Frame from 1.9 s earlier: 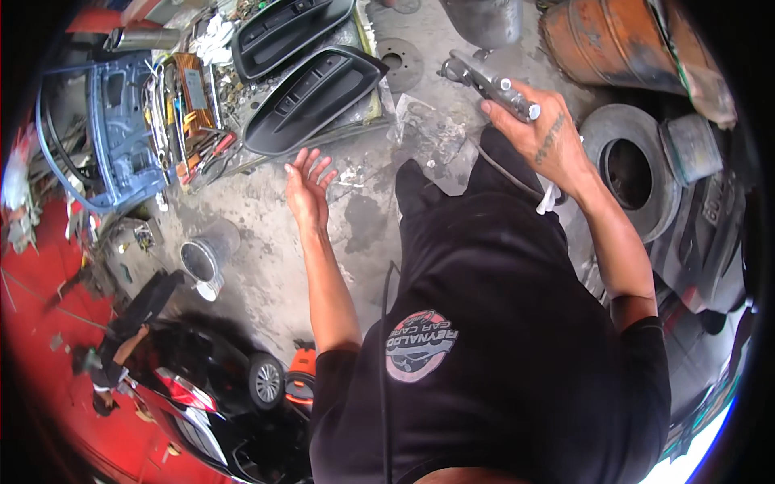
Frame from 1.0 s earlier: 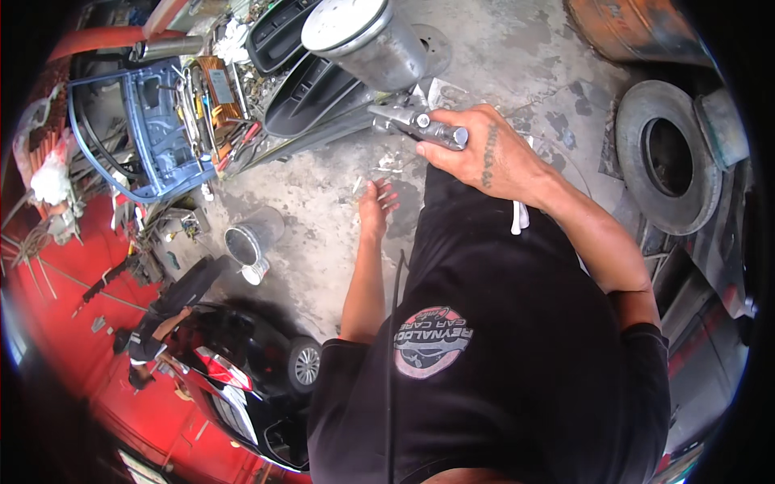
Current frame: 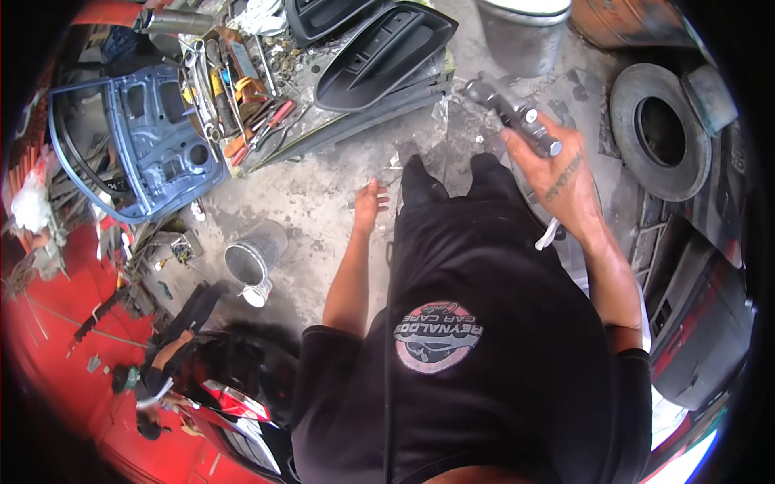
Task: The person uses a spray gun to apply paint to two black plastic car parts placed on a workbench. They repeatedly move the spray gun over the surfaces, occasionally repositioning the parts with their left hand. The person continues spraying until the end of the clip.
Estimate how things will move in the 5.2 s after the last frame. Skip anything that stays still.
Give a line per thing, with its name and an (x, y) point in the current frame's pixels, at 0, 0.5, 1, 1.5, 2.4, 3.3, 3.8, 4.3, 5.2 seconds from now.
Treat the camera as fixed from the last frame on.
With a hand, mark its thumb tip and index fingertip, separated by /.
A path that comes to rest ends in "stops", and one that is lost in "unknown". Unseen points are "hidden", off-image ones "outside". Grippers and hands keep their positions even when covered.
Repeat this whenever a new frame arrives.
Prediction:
metal spray gun with paint cup: (503, 94) (442, 112) (440, 96) (501, 65) (459, 57) (492, 34) (443, 37) (413, 49) (465, 25)
left hand: (373, 178)/(381, 182) (355, 172)/(364, 179) (345, 185)/(351, 191) (330, 142)/(348, 133) (294, 113)/(327, 94) (304, 116)/(333, 97) (311, 117)/(339, 100) stops
right hand: (504, 140)/(514, 118) (447, 163)/(466, 136) (448, 144)/(461, 121) (504, 96)/(506, 87) (470, 102)/(472, 91) (487, 71)/(495, 69) (447, 80)/(465, 76) (432, 86)/(447, 78) (460, 62)/(485, 61)

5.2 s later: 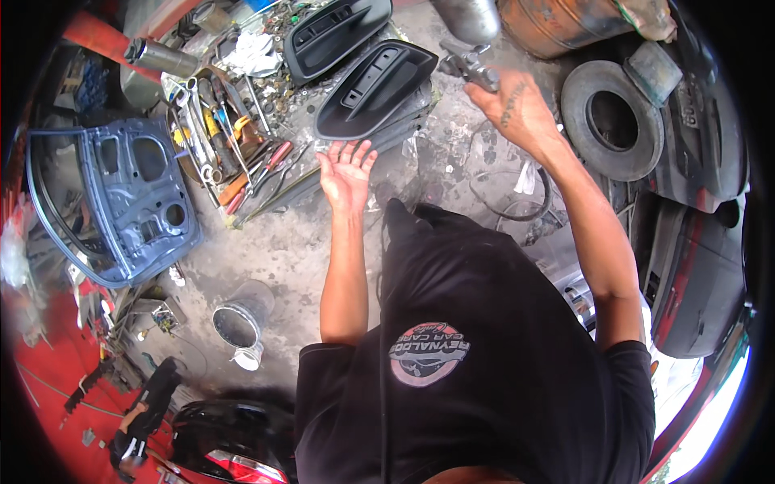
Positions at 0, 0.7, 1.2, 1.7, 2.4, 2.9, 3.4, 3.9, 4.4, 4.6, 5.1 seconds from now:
metal spray gun with paint cup: (466, 56) (470, 67) (439, 52) (461, 43) (425, 60) (416, 35) (423, 32) (431, 28) (380, 52) (439, 18) (425, 34)
left hand: (315, 154)/(342, 139) (313, 152)/(340, 138) (316, 151)/(342, 138) (315, 149)/(342, 136) (329, 150)/(336, 138) (330, 153)/(331, 142) (330, 163)/(326, 150) (357, 230)/(359, 226) (379, 253)/(381, 244) (381, 258)/(383, 250) (381, 261)/(383, 256)
right hand: (467, 87)/(482, 86) (474, 99)/(477, 93) (438, 84)/(452, 71) (460, 75)/(470, 76) (442, 98)/(444, 85) (416, 64)/(418, 60) (418, 55)/(418, 54) (423, 50)/(424, 53) (395, 82)/(392, 73) (433, 45)/(432, 42) (425, 58)/(423, 53)

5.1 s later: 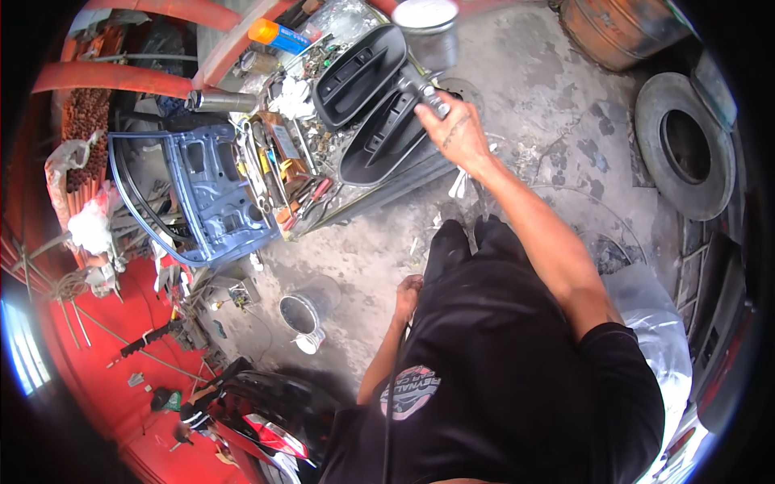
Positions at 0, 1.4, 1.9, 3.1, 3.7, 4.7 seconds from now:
metal spray gun with paint cup: (424, 80) (410, 66) (363, 91) (318, 166) (361, 142) (288, 228)
left hand: (418, 283)/(422, 278) (420, 289)/(427, 289) (421, 288)/(427, 286) (349, 261)/(354, 258) (343, 272)/(348, 272) (301, 260)/(311, 258)
right hand: (421, 109)/(429, 99) (411, 95)/(419, 87) (378, 117)/(388, 107) (321, 198)/(336, 182) (350, 176)/(372, 163) (280, 254)/(292, 248)

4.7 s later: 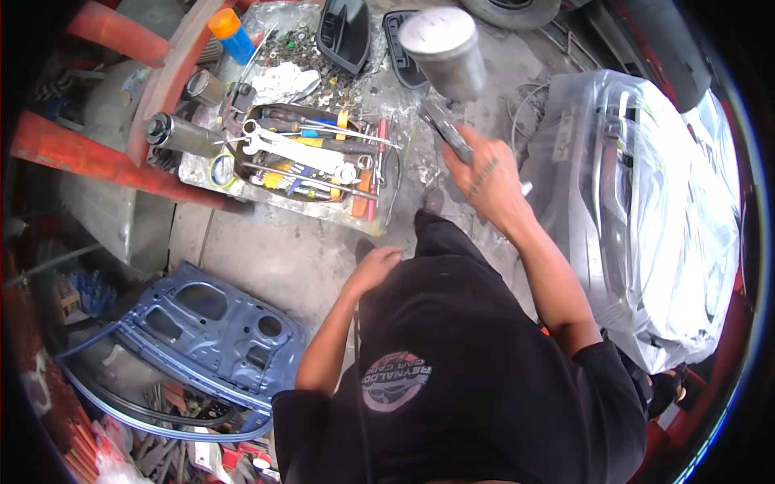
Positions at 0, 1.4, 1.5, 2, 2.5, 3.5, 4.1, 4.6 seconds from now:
metal spray gun with paint cup: (442, 106) (433, 71) (430, 73) (435, 43) (418, 10) (439, 34) (453, 39) (459, 28)
left hand: (399, 257)/(401, 250) (395, 257)/(412, 253) (394, 258)/(412, 255) (386, 243)/(408, 239) (394, 228)/(410, 223) (381, 222)/(399, 217) (394, 222)/(408, 213) (401, 221)/(415, 211)
right hand: (450, 151)/(456, 132) (426, 99)/(442, 102) (423, 100)/(438, 100) (425, 71)/(441, 72) (415, 32)/(429, 31) (440, 54)/(450, 53) (460, 57)/(468, 56) (462, 47)/(468, 46)

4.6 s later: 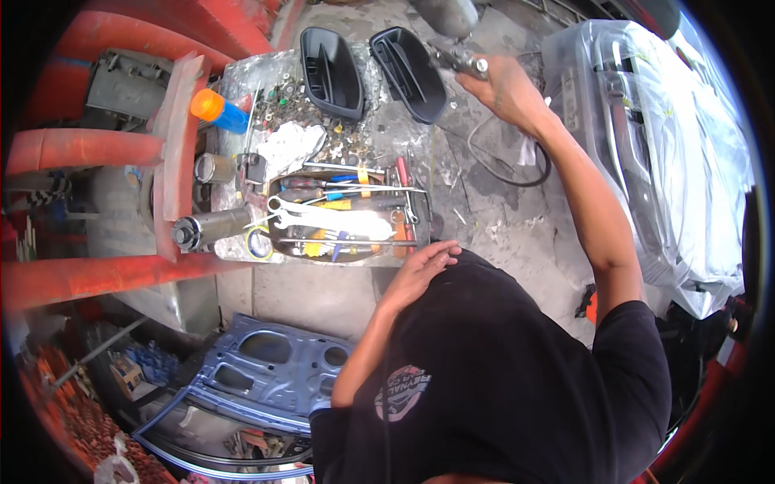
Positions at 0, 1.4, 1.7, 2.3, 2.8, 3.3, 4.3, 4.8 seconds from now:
metal spray gun with paint cup: (453, 51) (431, 327) (439, 362) (470, 371) (493, 355) (514, 365) (489, 408) (488, 418)
left hand: (445, 257)/(456, 242) (460, 317)/(461, 315) (476, 313)/(475, 310) (484, 321)/(483, 318) (505, 303)/(505, 296) (526, 303)/(521, 294) (512, 336)/(511, 321) (505, 358)/(497, 350)
right hand: (462, 74)/(467, 68) (460, 326)/(454, 319) (465, 359)/(463, 344) (495, 361)/(486, 352) (515, 342)/(506, 336) (534, 347)/(520, 350) (508, 397)/(502, 391) (502, 408)/(497, 402)

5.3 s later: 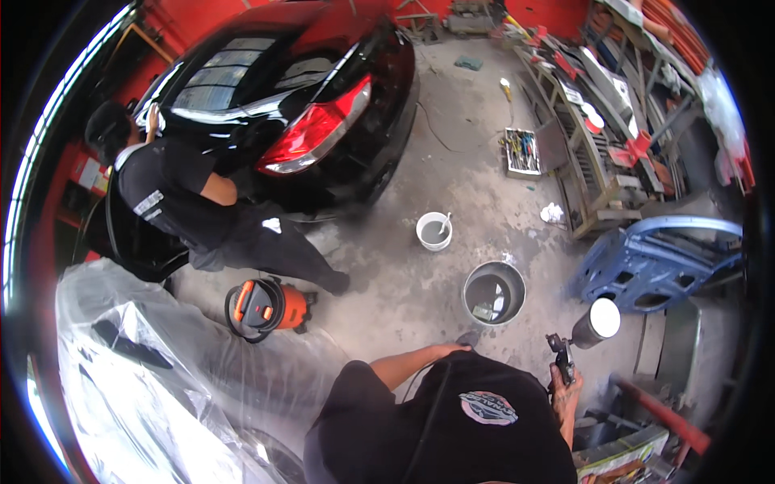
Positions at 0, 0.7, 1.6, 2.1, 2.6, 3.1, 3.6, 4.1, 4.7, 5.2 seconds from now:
metal spray gun with paint cup: (567, 347) (579, 380) outside outside outside outside outside outside outside (615, 477)
left hand: (464, 350)/(462, 358) (470, 346)/(466, 345) (527, 391)/(522, 384) (566, 400)/(560, 394) (574, 396)/(568, 390) (581, 401)/(576, 391) (566, 436)/(556, 426) (549, 421)/(542, 412) (541, 409)/(534, 403) (524, 384)/(513, 378)
right hand: (551, 366)/(552, 371) (552, 396)/(567, 391) outside outside outside outside outside outside outside outside/(596, 483)

